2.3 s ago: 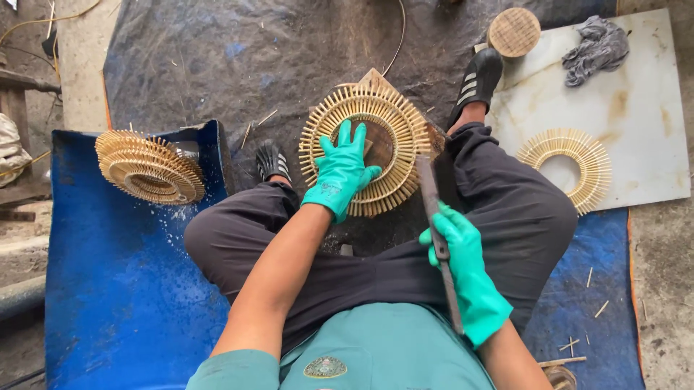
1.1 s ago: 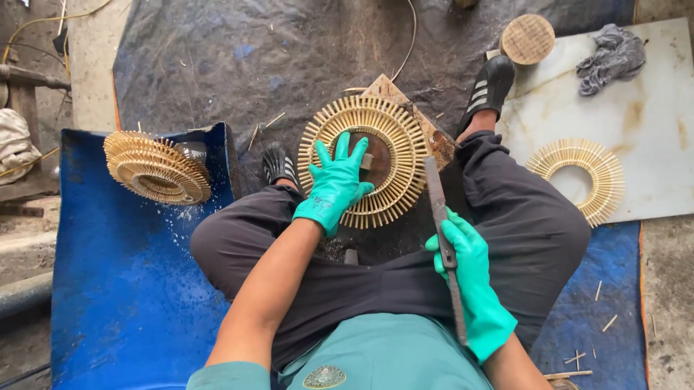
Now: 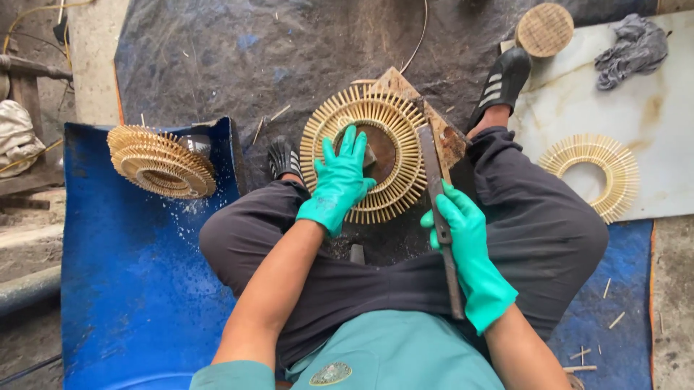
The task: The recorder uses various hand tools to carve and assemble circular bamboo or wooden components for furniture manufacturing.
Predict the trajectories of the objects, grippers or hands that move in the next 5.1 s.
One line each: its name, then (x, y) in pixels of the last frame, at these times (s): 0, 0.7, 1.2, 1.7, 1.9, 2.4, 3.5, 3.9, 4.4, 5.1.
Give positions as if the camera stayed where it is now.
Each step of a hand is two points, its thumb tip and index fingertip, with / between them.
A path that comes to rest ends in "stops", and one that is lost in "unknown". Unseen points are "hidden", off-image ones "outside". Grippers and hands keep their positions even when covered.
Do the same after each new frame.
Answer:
spoked bamboo ring: (364, 154) (365, 150) (367, 149) (367, 153) (371, 158) (372, 153) (372, 154) (368, 149) (372, 150) (370, 119)
long dark metal knife: (440, 219) (453, 247) (447, 229) (468, 196) (453, 175) hidden (417, 134) stops
left hand: (373, 185)/(360, 132) (379, 180)/(366, 129) (380, 180)/(372, 131) (340, 160)/(331, 136) (323, 163)/(321, 148) (333, 157)/(330, 144) (318, 155)/(317, 145) (324, 136)/(319, 115) (336, 149)/(334, 127) (331, 168)/(343, 140)
right hand: (439, 200)/(434, 186) (452, 225)/(447, 210) (453, 210)/(451, 193) (464, 183)/(469, 162) (447, 170)/(463, 148) (448, 124)/(455, 122) (419, 52)/(429, 66) (408, 87)/(427, 111) (392, 133)/(404, 149) (440, 96)/(452, 89)

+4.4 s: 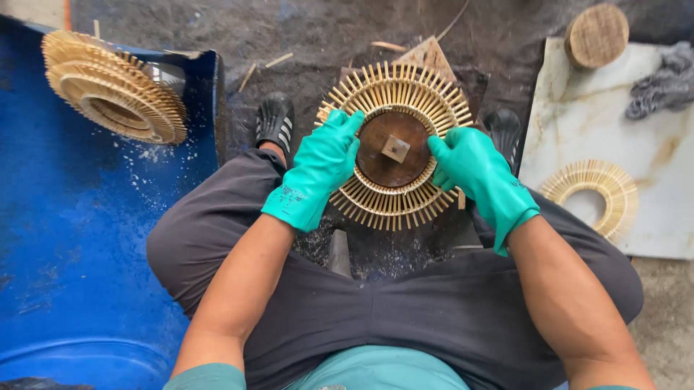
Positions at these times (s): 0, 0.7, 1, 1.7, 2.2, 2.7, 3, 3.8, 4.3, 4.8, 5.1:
spoked bamboo ring: (395, 146) (441, 153) (391, 135) (380, 144) (373, 151) (369, 155) (357, 135) (389, 164) (384, 163) (377, 160) (376, 164)
dark round wooden mold with square peg: (394, 148) (394, 148) (394, 148) (394, 148) (381, 156) (369, 155) (411, 164) (389, 166) (381, 164) (372, 162) (371, 167)
left hand: (355, 142)/(358, 113) (382, 215)/(415, 193) (297, 169)/(286, 136) (335, 156)/(314, 119) (384, 199)/(399, 123) (368, 162)/(370, 136) (335, 151)/(355, 129) (317, 160)/(306, 159) (306, 150)/(300, 145) (306, 134)/(298, 128) (306, 143)/(305, 143)
right hand: (431, 140)/(438, 159) (518, 124)/(527, 111) (497, 149)/(475, 135) (426, 132)/(435, 134) (427, 136)/(448, 136) (506, 102)/(517, 99) (502, 116)/(476, 112) (490, 99)/(483, 99) (564, 77)/(553, 73) (585, 70)/(569, 65) (583, 68)/(567, 60)

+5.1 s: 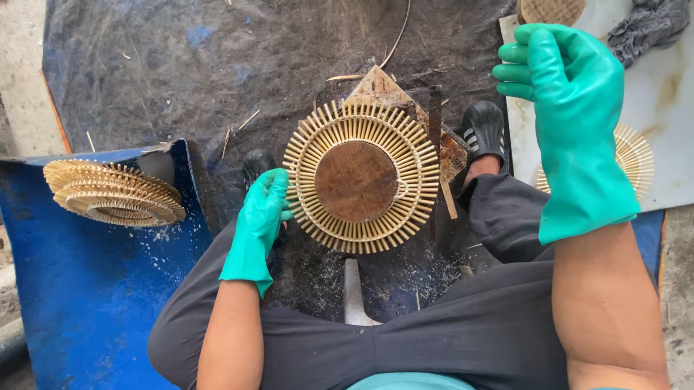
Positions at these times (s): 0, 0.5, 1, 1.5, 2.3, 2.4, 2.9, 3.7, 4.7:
spoked bamboo ring: (361, 177) (365, 188) (371, 192) (375, 200) (374, 196) (375, 199) (382, 201) (379, 191) (378, 183)
dark round wooden mold with square peg: (356, 181) (359, 192) (371, 195) (376, 206) (372, 203) (374, 203) (381, 208) (382, 198) (381, 186)
left hand: (283, 174)/(286, 172) (310, 158)/(304, 153) (355, 129)/(355, 124) (360, 126)/(357, 122) (324, 142)/(322, 136) (353, 149)/(346, 143) (367, 139)/(361, 136) (320, 163)/(330, 139) (345, 202)/(310, 154)
right hand: (540, 42)/(523, 35) (407, 115)/(426, 123) (371, 137)/(391, 132) (377, 132)/(393, 132) (417, 140)/(437, 147) (397, 148)/(417, 152) (383, 140)/(405, 140) (394, 139)/(418, 140) (381, 125)/(406, 123)

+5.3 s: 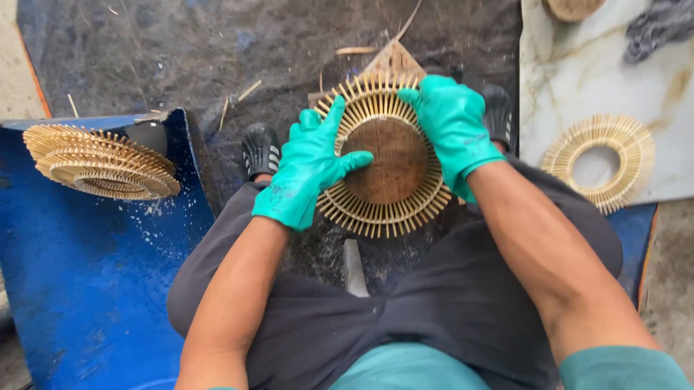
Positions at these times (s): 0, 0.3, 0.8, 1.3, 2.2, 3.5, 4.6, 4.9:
spoked bamboo ring: (382, 156) (380, 170) (384, 160) (383, 159) (380, 152) (378, 151) (379, 165) (381, 159)
left hand: (368, 164)/(337, 98) (360, 167)/(330, 116) (362, 168)/(326, 119) (371, 164)/(334, 105) (364, 165)/(325, 110) (358, 166)/(321, 106) (363, 172)/(329, 100) (362, 172)/(336, 101)
right hand: (400, 98)/(425, 101) (423, 84)/(448, 100) (425, 75)/(448, 79) (415, 107)/(436, 115) (420, 79)/(440, 83) (404, 90)/(429, 85) (433, 130)/(452, 151) (421, 114)/(445, 119)

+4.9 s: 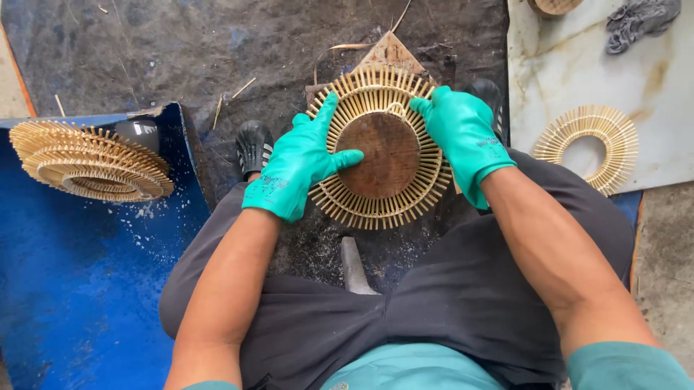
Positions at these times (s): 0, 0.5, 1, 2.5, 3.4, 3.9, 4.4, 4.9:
spoked bamboo ring: (376, 149) (377, 143) (361, 134) (357, 141) (359, 122) (357, 117) (359, 116) (353, 120)
dark round wooden mold with square peg: (376, 155) (377, 148) (360, 136) (357, 129) (361, 123) (355, 122) (357, 116) (352, 118)
long dark metal knife: (443, 128) (443, 128) (443, 128) (463, 140) (467, 104) (482, 99) (458, 104) (576, 153)
flat bamboo stick: (457, 184) (457, 184) (435, 148) (411, 172) (439, 132) (449, 127) (438, 135) (477, 161)
left hand: (358, 162)/(330, 93) (355, 159)/(318, 95) (357, 177)/(316, 128) (395, 172)/(394, 141) (367, 157)/(356, 83) (355, 156)/(375, 107) (376, 151)/(359, 84) (369, 151)/(361, 86)
right hand: (415, 103)/(439, 109) (428, 134)/(450, 151) (416, 148)/(440, 142) (436, 170)/(432, 161) (461, 132)/(467, 130) (469, 130)/(476, 127) (453, 136)/(462, 130) (491, 147)/(488, 135)

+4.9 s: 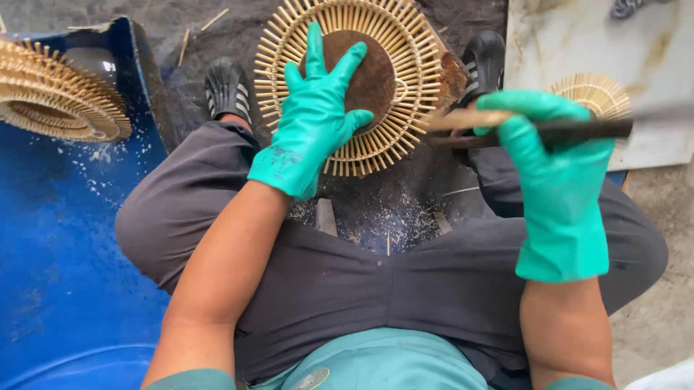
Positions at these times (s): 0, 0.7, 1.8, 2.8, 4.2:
spoked bamboo ring: (348, 83) (346, 87) (353, 73) (363, 62) (359, 71)
dark round wooden mold with square peg: (347, 81) (345, 90) (349, 74) (362, 65) (359, 74)
long dark metal knife: (596, 129) (527, 219) (532, 77) (523, 70) (589, 79)
flat bamboo stick: (483, 118) (413, 175) (442, 99) (447, 88) (456, 79)
left hand: (365, 123)/(361, 48) (363, 123)/(366, 55) (365, 122)/(367, 43) (374, 115)/(370, 36) (367, 126)/(370, 55)
right hand: (500, 116)/(497, 104) (430, 174)/(430, 154) (473, 104)/(482, 104) (474, 94)/(482, 94) (499, 87)/(498, 79)

